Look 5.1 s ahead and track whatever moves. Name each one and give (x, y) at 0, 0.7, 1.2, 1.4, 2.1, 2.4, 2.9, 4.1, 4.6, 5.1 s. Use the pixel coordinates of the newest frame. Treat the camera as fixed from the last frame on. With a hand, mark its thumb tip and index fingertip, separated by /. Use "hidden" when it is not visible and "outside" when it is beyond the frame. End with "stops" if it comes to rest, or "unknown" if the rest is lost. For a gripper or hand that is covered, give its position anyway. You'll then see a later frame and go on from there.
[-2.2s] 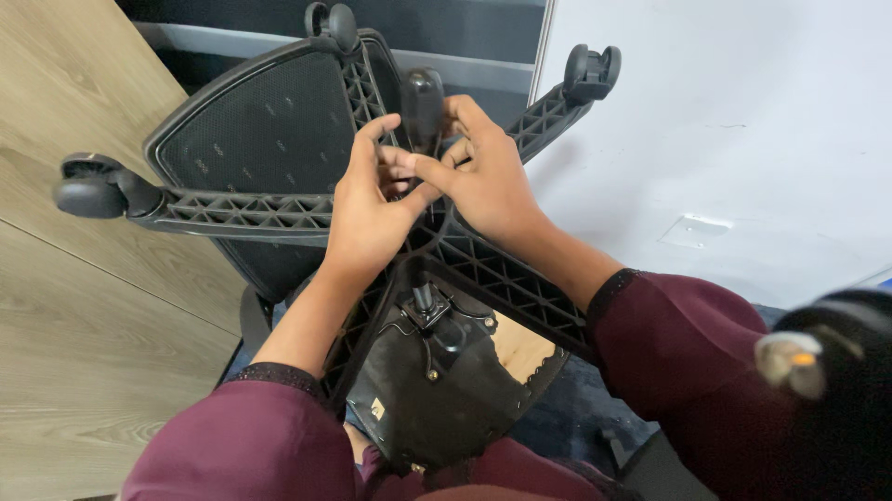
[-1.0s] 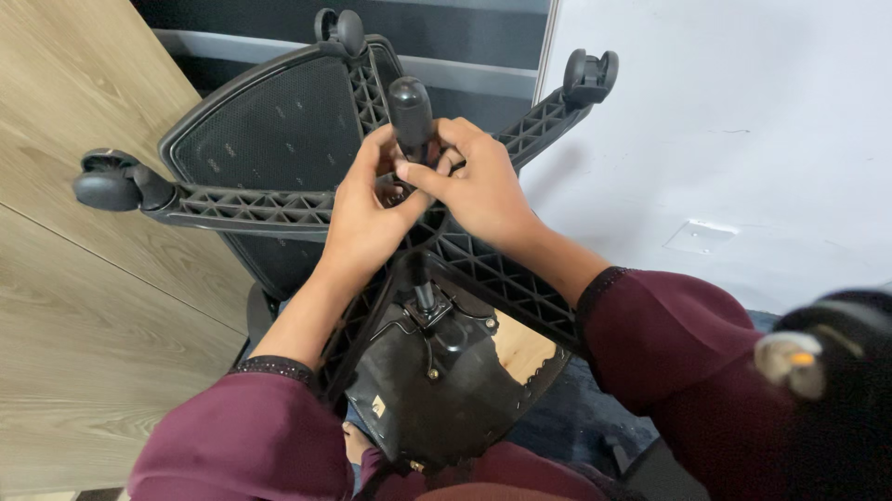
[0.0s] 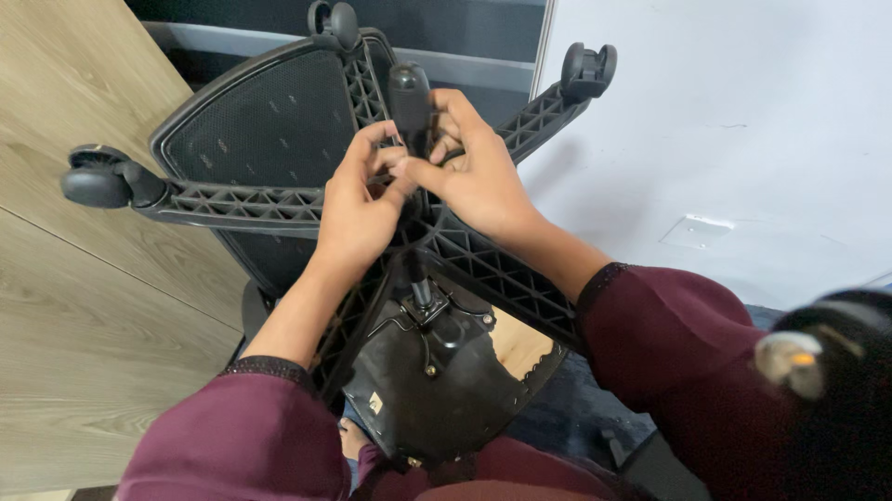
left hand: (415, 177)/(398, 128) (409, 184)/(405, 128) (420, 193)/(403, 133) (413, 183)/(403, 127) (418, 176)/(406, 126) (431, 185)/(403, 135) (436, 195)/(412, 126) (421, 169)/(406, 120) (421, 185)/(411, 137) (421, 188)/(406, 125)
right hand: (404, 167)/(409, 102) (394, 182)/(407, 142) (389, 177)/(413, 153) (398, 177)/(410, 137) (410, 171)/(402, 125) (403, 171)/(412, 143) (398, 165)/(406, 129) (408, 161)/(404, 130) (407, 166)/(414, 148) (396, 178)/(398, 135)

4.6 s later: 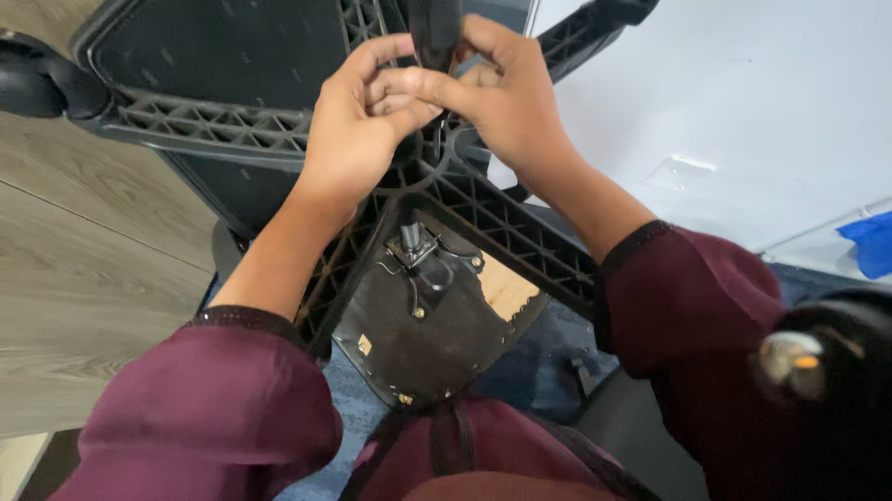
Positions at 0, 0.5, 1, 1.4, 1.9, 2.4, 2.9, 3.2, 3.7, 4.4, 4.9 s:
black-handled screwdriver: (436, 53) (417, 52) (445, 52) (453, 54) (423, 40) (431, 48) (437, 59) (427, 43) (416, 48) stops
left hand: (429, 109)/(416, 47) (431, 112)/(413, 27) (457, 117)/(432, 29) (441, 103)/(430, 32) (430, 90)/(421, 28) (416, 101)/(409, 33) (425, 108)/(407, 31) (425, 98)/(395, 19) (418, 90)/(393, 32) (428, 96)/(412, 12) (422, 91)/(404, 17)
right hand: (417, 81)/(424, 59) (405, 96)/(407, 39) (412, 84)/(421, 53) (415, 82)/(430, 49) (431, 70)/(433, 13) (414, 91)/(436, 21) (406, 89)/(435, 22) (433, 69)/(434, 11) (423, 80)/(425, 19) (425, 76)/(420, 3) (430, 65)/(416, 14)

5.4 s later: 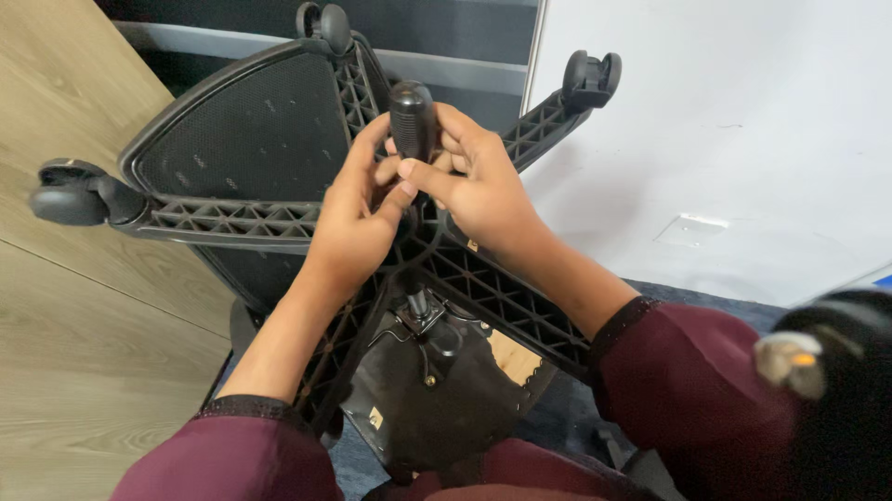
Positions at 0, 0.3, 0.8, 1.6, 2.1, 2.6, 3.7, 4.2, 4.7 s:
black-handled screwdriver: (414, 147) (414, 157) (423, 154) (403, 146) (403, 146) (404, 146) (796, 154) outside outside
left hand: (415, 188)/(398, 117) (430, 199)/(394, 115) (437, 200)/(409, 124) (419, 180)/(405, 125) (412, 185)/(402, 124) (418, 187)/(396, 130) (635, 259)/(642, 187) (423, 269)/(419, 230) unknown
right hand: (405, 171)/(402, 126) (389, 185)/(404, 132) (400, 175)/(414, 119) (408, 173)/(400, 106) (415, 158)/(412, 105) (408, 165)/(404, 110) outside (870, 333)/(829, 310) outside/(872, 297)

